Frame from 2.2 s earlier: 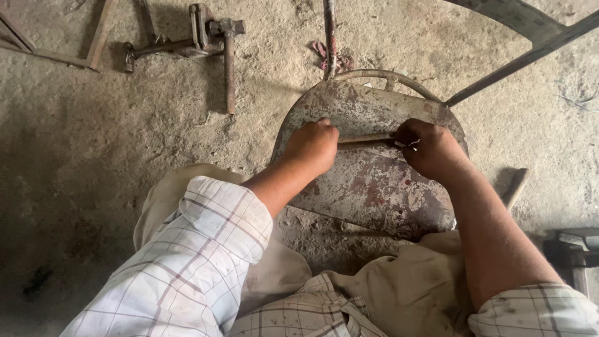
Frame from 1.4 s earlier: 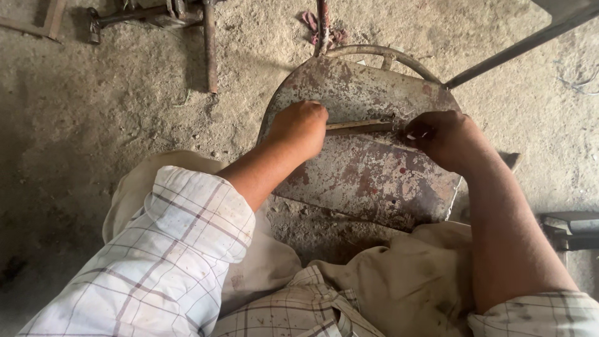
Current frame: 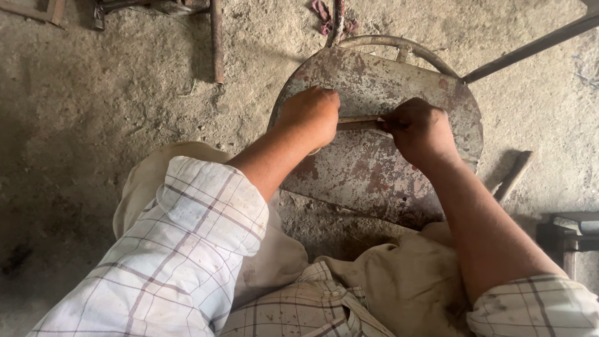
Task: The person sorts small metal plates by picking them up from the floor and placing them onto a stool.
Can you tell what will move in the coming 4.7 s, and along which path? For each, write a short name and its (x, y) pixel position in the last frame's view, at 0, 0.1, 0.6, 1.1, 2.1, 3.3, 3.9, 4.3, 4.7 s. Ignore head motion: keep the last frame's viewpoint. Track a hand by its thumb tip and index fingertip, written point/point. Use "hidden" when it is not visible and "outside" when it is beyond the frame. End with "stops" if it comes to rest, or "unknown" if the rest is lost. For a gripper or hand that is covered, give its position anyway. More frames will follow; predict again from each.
right hand: (383, 121)/(385, 117) (384, 122)/(384, 117) (385, 124)/(383, 119) (385, 120)/(379, 122) (387, 122)/(388, 124) (384, 121)/(389, 123) (397, 134)/(403, 136) (386, 119)/(386, 121) (387, 120)/(387, 121)

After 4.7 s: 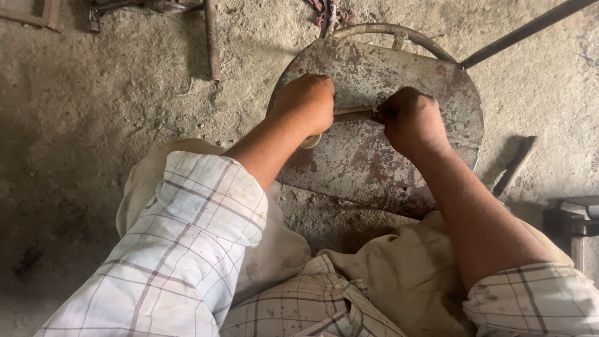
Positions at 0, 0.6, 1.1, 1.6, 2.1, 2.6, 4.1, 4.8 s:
small white chalk piece: (375, 110) (382, 123) (387, 134) (389, 131) (375, 105) hidden hidden (375, 114)
left hand: (320, 108)/(320, 101) (321, 106)/(319, 104) (319, 110)/(317, 105) (316, 110)/(315, 102) (336, 114)/(338, 113) (330, 112)/(336, 110) stops
right hand: (381, 111)/(382, 112) (392, 155)/(388, 157) (387, 134)/(390, 129) (391, 132)/(393, 128) (380, 108)/(381, 105) (377, 106)/(377, 104) (386, 122)/(382, 123) (383, 113)/(382, 114)

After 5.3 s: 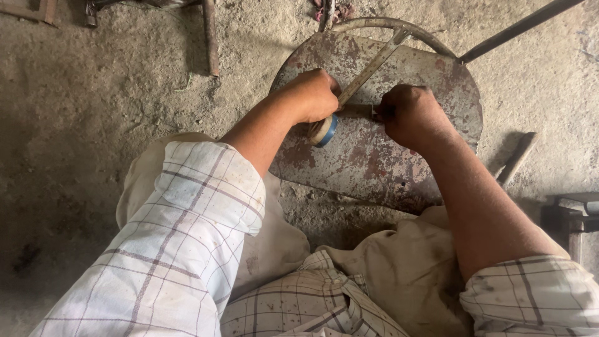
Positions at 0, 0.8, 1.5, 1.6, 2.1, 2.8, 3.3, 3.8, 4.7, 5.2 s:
blue and white tape measure: (345, 96) (346, 97) (346, 97) (345, 98) (344, 95) (336, 84) (338, 86) (336, 83) (355, 123) (354, 121)
small flat metal strip: (360, 111) (360, 111) (361, 112) (361, 113) (366, 114) (380, 110) (366, 116) (360, 126) (376, 128) (374, 127)
small white chalk piece: hidden hidden hidden hidden (404, 111) hidden hidden hidden (468, 86) (465, 88)
left hand: (329, 106)/(338, 105) (328, 106)/(336, 105) (328, 107)/(337, 107) (326, 107)/(339, 104) (331, 108)/(339, 108) (329, 98)/(329, 98) (327, 100)/(330, 99) (327, 97)/(329, 99) (334, 117)/(333, 113) (327, 121)/(327, 114)
right hand: (379, 113)/(380, 109) (380, 111)/(385, 110) (379, 118)/(382, 119) (375, 125)/(378, 126) (395, 111)/(387, 105) (373, 126)/(385, 111) (393, 102)/(362, 92) (368, 133)/(366, 98) (448, 90)/(447, 85) (444, 91)/(444, 87)

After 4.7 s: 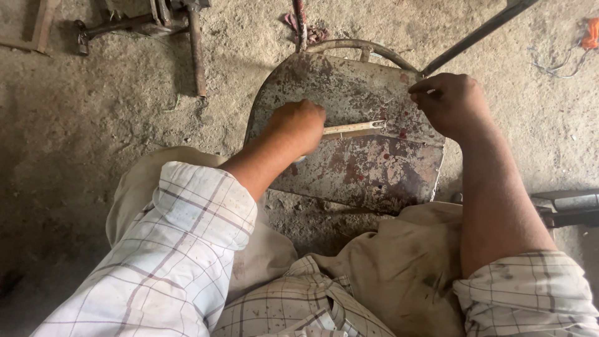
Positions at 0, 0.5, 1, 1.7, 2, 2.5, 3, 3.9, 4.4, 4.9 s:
small flat metal strip: (351, 134) (349, 133) (348, 134) (344, 134) (339, 132) stops
small white chalk piece: (431, 92) (428, 94) (406, 110) (377, 130) (356, 130) (355, 132) (354, 133) (349, 127) stops
right hand: (413, 96)/(413, 91) (410, 97)/(410, 93) (412, 97)/(407, 92) (376, 135)/(375, 129) (353, 133)/(358, 127) (356, 135)/(364, 131) (353, 137)/(360, 133) (351, 134)/(353, 128) stops

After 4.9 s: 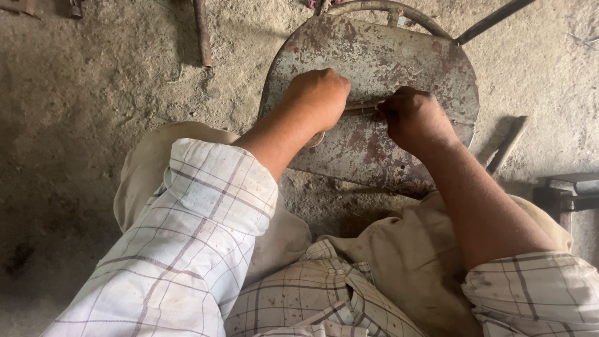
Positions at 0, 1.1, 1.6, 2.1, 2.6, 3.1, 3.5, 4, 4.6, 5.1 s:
small white chalk piece: (378, 105) (383, 110) (379, 109) (379, 109) (380, 109) (384, 110) (381, 108) (379, 108) (380, 110) (383, 123)
right hand: (380, 113)/(379, 110) (386, 111)/(388, 111) (384, 111)/(383, 109) (383, 112)/(382, 109) (385, 110)/(384, 110) (384, 114)/(392, 111) (379, 111)/(385, 111) (377, 111)/(384, 108) (379, 114)/(388, 114) (381, 124)/(388, 123)

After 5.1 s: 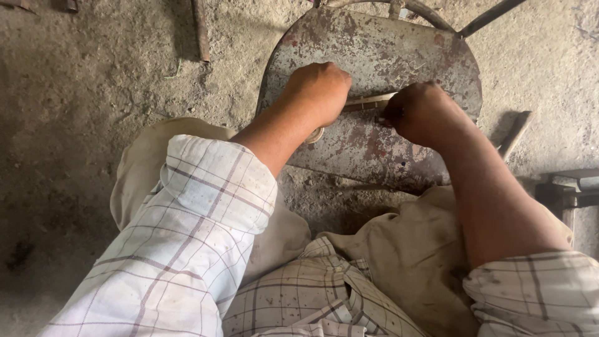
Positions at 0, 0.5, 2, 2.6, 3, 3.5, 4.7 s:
blue and white tape measure: (353, 102) (348, 87) (348, 94) stops
small white chalk piece: (382, 120) (410, 94) (375, 92) (376, 95) (377, 96) hidden hidden
left hand: (331, 95)/(331, 94) (342, 101)/(339, 101) (341, 103)/(341, 103) (339, 102)/(330, 97) (344, 105)/(339, 104) (343, 105)/(332, 101) (340, 103)/(337, 99)
right hand: (380, 120)/(387, 120) (388, 95)/(387, 90) (380, 91)/(381, 89) (388, 101)/(381, 97) (377, 93)/(386, 94) (382, 94)/(384, 94) (385, 98)/(384, 100)

